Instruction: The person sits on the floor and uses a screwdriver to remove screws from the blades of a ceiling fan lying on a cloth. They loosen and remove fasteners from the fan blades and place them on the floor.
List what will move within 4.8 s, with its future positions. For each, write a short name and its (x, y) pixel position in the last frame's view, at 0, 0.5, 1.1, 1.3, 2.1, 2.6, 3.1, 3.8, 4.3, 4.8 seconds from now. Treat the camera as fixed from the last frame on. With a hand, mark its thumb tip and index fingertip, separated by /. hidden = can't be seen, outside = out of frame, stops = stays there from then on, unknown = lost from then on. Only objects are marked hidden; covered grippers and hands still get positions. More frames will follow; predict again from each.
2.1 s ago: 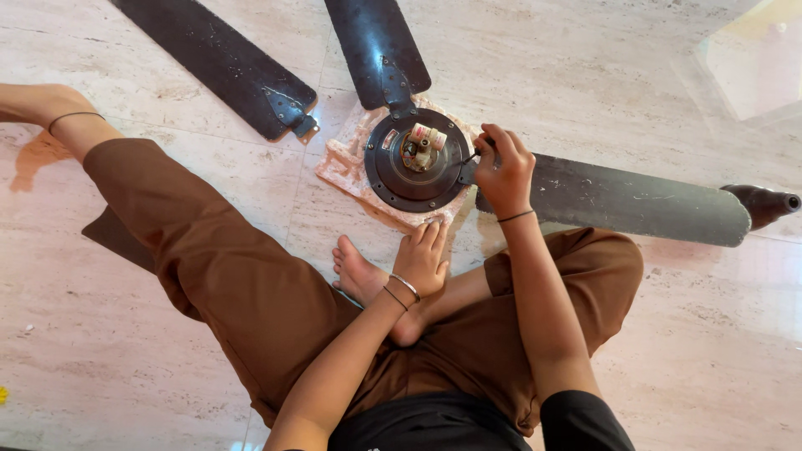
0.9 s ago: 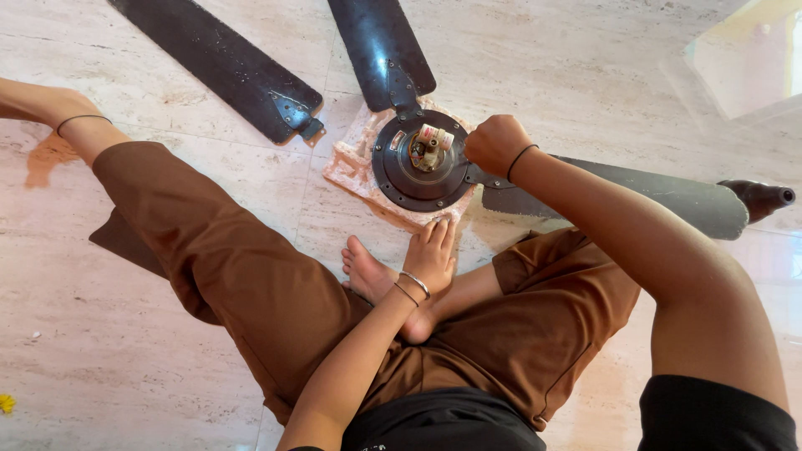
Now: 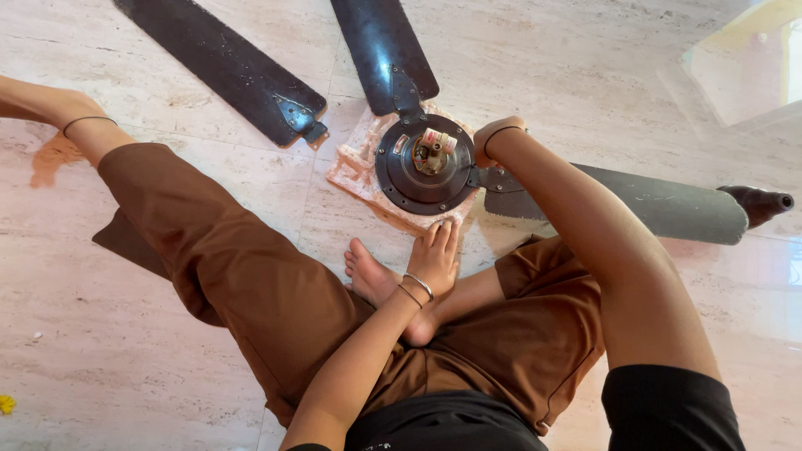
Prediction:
black-handled screwdriver: (476, 163) (471, 163) (505, 159) (516, 157) (523, 150) (507, 148) (501, 148) (499, 157) (498, 160) (506, 160)
left hand: (457, 264)/(456, 220) (457, 264)/(457, 222) (456, 254)/(455, 219) (457, 250)/(456, 216) (459, 250)/(459, 215) (459, 250)/(458, 216) (480, 189)/(484, 161) (484, 152)/(483, 147) (492, 153)/(484, 149) (499, 150)/(496, 147)
right hand: (496, 157)/(497, 164) (487, 165)/(490, 162) (515, 171)/(503, 163) (516, 166)/(513, 155) (518, 144)/(523, 148) (510, 140)/(515, 142) (501, 147)/(500, 144) (497, 155)/(495, 151) stops

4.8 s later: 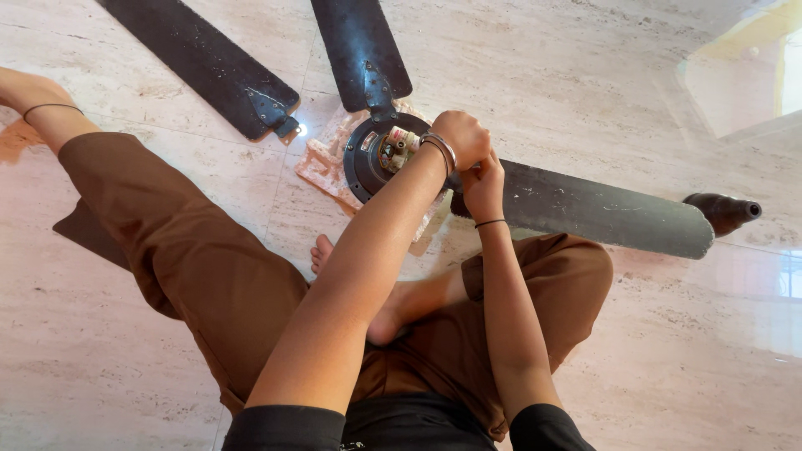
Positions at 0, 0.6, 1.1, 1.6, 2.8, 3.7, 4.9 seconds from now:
left hand: (469, 154)/(466, 151) (462, 131)/(456, 144) (483, 149)/(485, 139) (471, 155)/(466, 153) (474, 155)/(479, 144) (473, 148)/(479, 137) (485, 157)/(493, 147)

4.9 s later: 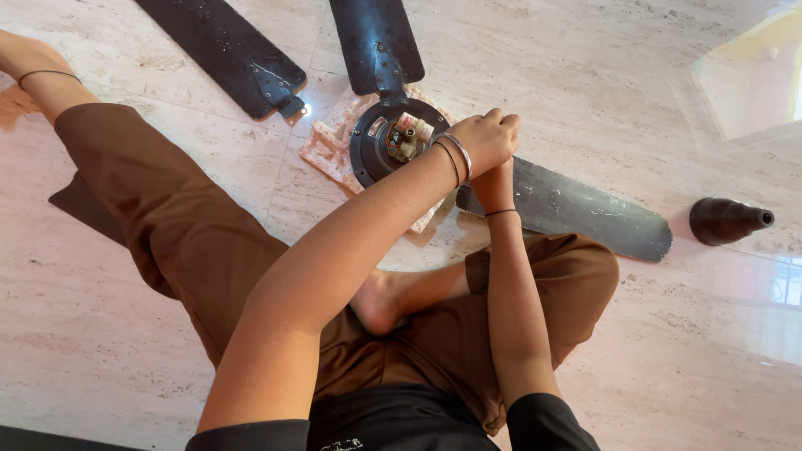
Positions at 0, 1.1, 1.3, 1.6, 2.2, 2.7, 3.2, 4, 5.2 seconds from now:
left hand: (495, 147)/(504, 137) (494, 146)/(501, 138) (481, 148)/(481, 141) (483, 147)/(494, 129) (479, 154)/(485, 150) (482, 152)/(485, 149) (479, 146)/(484, 138) (481, 156)/(481, 136) (468, 149)/(497, 144)
right hand: (469, 150)/(476, 137) (468, 151)/(472, 146) (470, 156)/(472, 150) (470, 155)/(472, 149) (469, 157)/(470, 150) stops

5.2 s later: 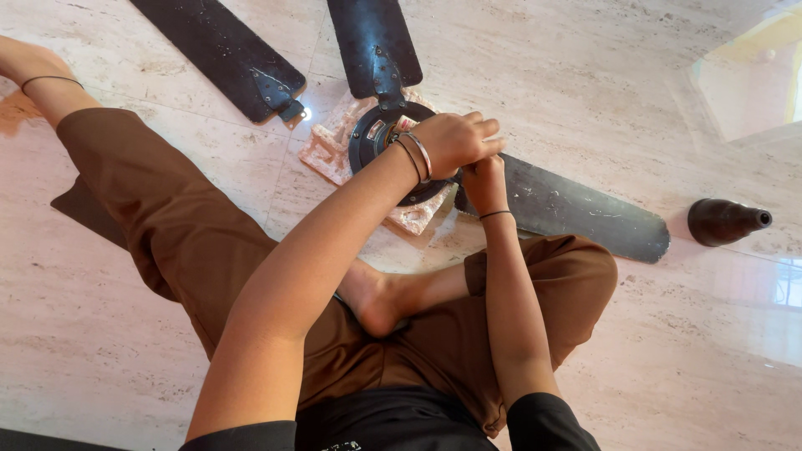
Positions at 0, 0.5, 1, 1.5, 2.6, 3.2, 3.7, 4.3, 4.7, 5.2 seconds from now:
black-handled screwdriver: (472, 164) (469, 162) (437, 147) (409, 184) (402, 215) (416, 233) (415, 235) (414, 235) (405, 216) (391, 237)
small metal screw: hidden hidden (447, 167) (447, 163) (454, 165) (445, 187) hidden hidden hidden hidden
left hand: (465, 152)/(493, 147) (457, 152)/(466, 149) (422, 140)/(429, 134) (384, 185)/(384, 172) (380, 224)/(378, 213) (412, 249)/(400, 249) (413, 251)/(400, 251) (408, 247)/(399, 243) (385, 221)/(381, 222) (358, 200)/(371, 211)
right hand: (467, 158)/(468, 159) (460, 157)/(463, 154) (458, 221)/(482, 163) (450, 160)/(455, 155) (459, 166)/(465, 162) (443, 200)/(444, 198) (488, 192)/(503, 179) (486, 191)/(514, 196) (501, 206)/(494, 220) (503, 201)/(492, 201)

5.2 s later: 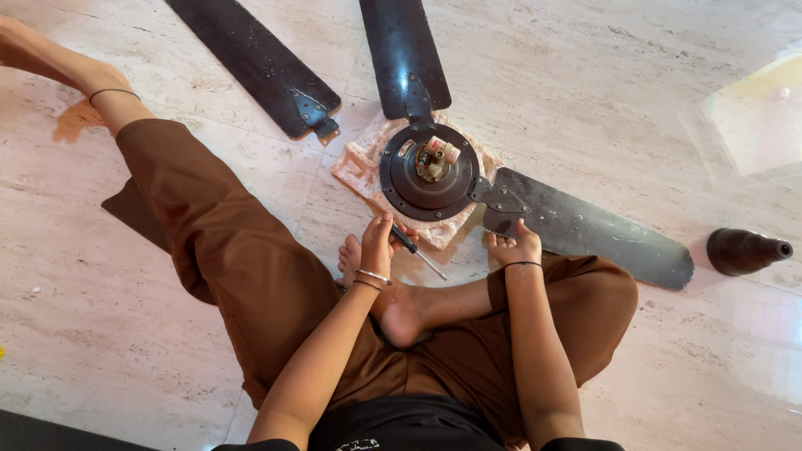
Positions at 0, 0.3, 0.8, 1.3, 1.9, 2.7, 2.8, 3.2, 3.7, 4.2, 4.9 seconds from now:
black-handled screwdriver: (415, 251) (400, 259) (406, 275) (399, 284) (355, 252) (303, 199) (304, 200) (308, 208) stops
scratched dark fan blade: (585, 229) (586, 218) (604, 110) (427, 96) (302, 81) (230, 72) (229, 73) (229, 84) (241, 96) (243, 92) (241, 87)
left hand: (386, 215)/(396, 225) (395, 218)/(401, 229) (427, 245)/(434, 233) (417, 245)/(420, 248) (341, 206)/(341, 203) (286, 160)/(290, 163) (288, 160)/(290, 163) (298, 168)/(299, 172) (298, 179)/(272, 186) (301, 185)/(282, 189) (301, 183)/(287, 186)
right hand: (522, 222)/(511, 221) (522, 222)/(519, 221) (502, 215)/(510, 196) (449, 208)/(446, 184) (444, 211)/(439, 185) (462, 218)/(459, 207) (450, 226)/(451, 222) (422, 249)/(436, 237) (543, 208)/(539, 206) (525, 224)/(537, 221) (480, 211)/(477, 200)

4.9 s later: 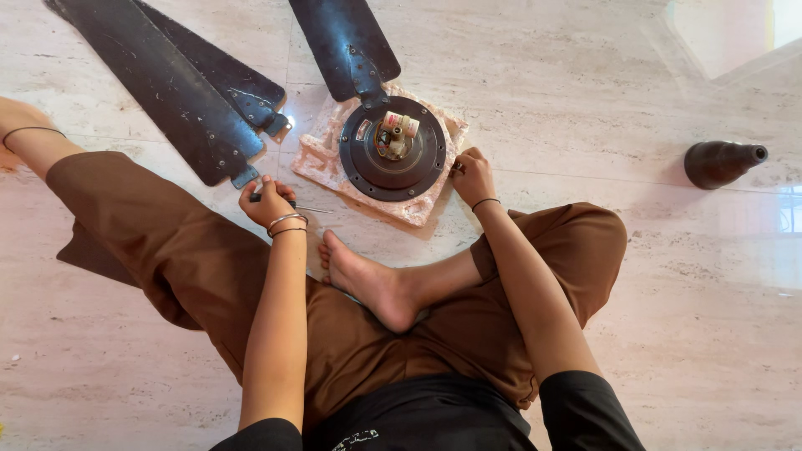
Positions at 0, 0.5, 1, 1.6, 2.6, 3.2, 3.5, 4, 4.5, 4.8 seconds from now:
black-handled screwdriver: (286, 204) (287, 203) (279, 201) (274, 209) (278, 203) (323, 164) (305, 201) (306, 212) (315, 193) (315, 201)
pinkish-white foam base: (378, 158) (378, 158) (378, 158) (378, 158) (378, 158) (378, 158) (378, 158) (390, 155) (394, 153) (398, 147)
left hand: (266, 178)/(253, 184) (268, 178)/(255, 183) (258, 177)/(246, 182) (249, 185)/(235, 188) (252, 177)/(247, 177) (327, 146)/(324, 144) (326, 154)/(319, 148) (325, 160)/(309, 138) (333, 169)/(318, 148) (344, 176)/(334, 174)
right hand: (460, 172)/(454, 162) (502, 175)/(513, 162) (631, 231)/(647, 231) (494, 251)/(538, 232) (533, 123)/(532, 116) (568, 217)/(567, 213) (588, 239)/(585, 232) (464, 188)/(473, 180) (412, 210)/(417, 200) (440, 192)/(438, 190)

